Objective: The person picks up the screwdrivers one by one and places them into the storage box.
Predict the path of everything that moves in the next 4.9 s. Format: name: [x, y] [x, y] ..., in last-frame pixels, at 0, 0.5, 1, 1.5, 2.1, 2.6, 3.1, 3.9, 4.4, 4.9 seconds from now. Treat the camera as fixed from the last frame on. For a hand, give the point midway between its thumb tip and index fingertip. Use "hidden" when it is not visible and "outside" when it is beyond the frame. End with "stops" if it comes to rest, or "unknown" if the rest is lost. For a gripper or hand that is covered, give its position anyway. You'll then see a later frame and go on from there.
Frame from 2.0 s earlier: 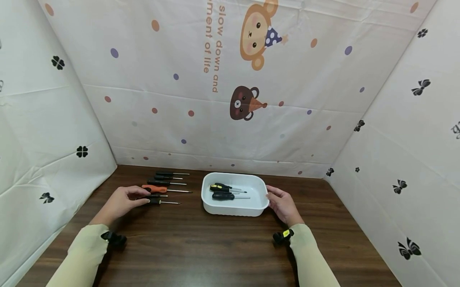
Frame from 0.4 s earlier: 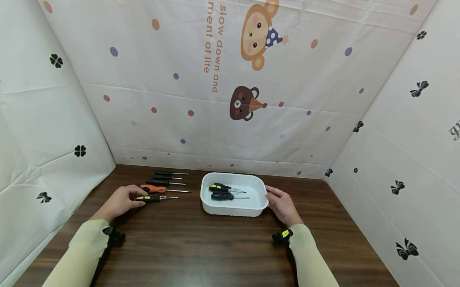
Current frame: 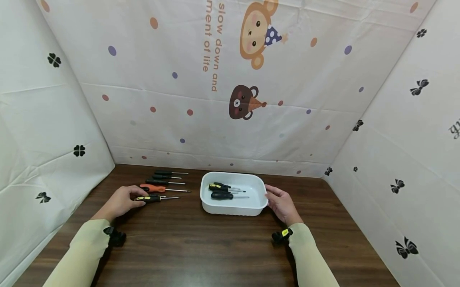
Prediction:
black and yellow screwdriver: [156, 199] [156, 198] [159, 195] [165, 188] [179, 179] [192, 176] [204, 177] [216, 183] [224, 187] [228, 189]
left hand: [145, 202] [145, 201] [148, 196] [154, 189] [168, 180] [180, 177] [193, 178] [206, 183] [214, 187] [220, 190]

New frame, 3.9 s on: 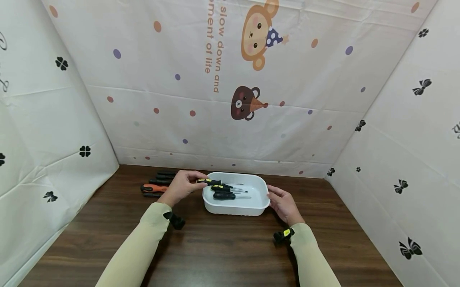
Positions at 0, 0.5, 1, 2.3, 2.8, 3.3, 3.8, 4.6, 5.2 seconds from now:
black and yellow screwdriver: [218, 183] [226, 187] [230, 189] [230, 198] stops
left hand: [208, 183] [216, 187] [223, 190] [222, 201] stops

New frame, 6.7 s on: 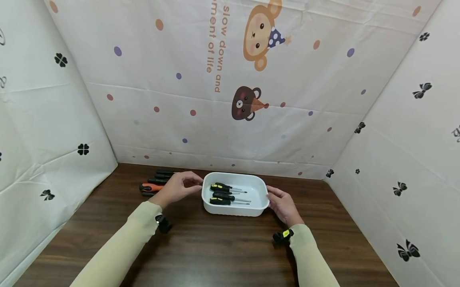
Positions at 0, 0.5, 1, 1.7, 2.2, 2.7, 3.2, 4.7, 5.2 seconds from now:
small thin black screwdriver: [150, 195] [150, 195] [150, 195] [150, 195] [150, 195] [157, 195] [157, 194] [159, 193] [167, 189]
left hand: [202, 186] [186, 188] [174, 190] [161, 190] [160, 192] [158, 195] [155, 198] [156, 195] [165, 189]

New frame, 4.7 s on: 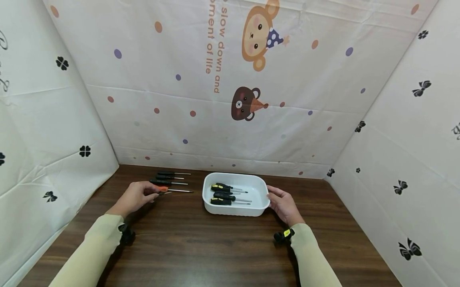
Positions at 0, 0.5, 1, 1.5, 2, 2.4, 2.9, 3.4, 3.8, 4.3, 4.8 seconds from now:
small thin black screwdriver: [160, 193] [167, 189] [178, 186] [189, 183] [200, 183] [209, 184] [218, 188] [224, 193] [227, 197] hidden hidden
left hand: [157, 196] [166, 189] [175, 187] [185, 184] [196, 185] [203, 186] [211, 189] [221, 196] [225, 202] [223, 206] [221, 205]

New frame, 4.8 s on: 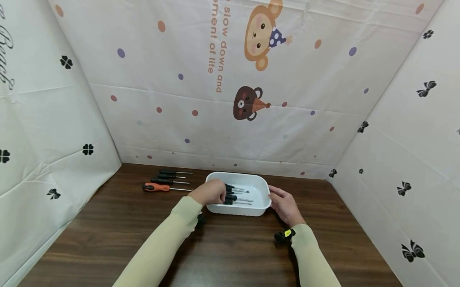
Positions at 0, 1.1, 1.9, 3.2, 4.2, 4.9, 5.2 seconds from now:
left hand: [222, 204] [219, 203] [224, 203] [197, 185] [163, 186] [157, 188] [156, 189]

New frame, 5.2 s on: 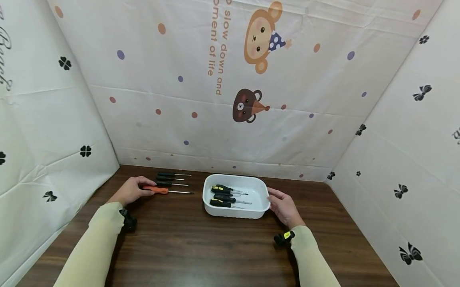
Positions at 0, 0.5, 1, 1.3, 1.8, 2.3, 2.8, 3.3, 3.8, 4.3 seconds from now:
orange-handled screwdriver: [165, 191] [165, 190] [165, 190] [166, 189] [168, 182] [179, 178] [194, 179] [206, 185] [218, 191] [228, 195]
left hand: [154, 191] [153, 191] [153, 190] [153, 189] [155, 183] [166, 178] [180, 179] [193, 184] [206, 190] [216, 193]

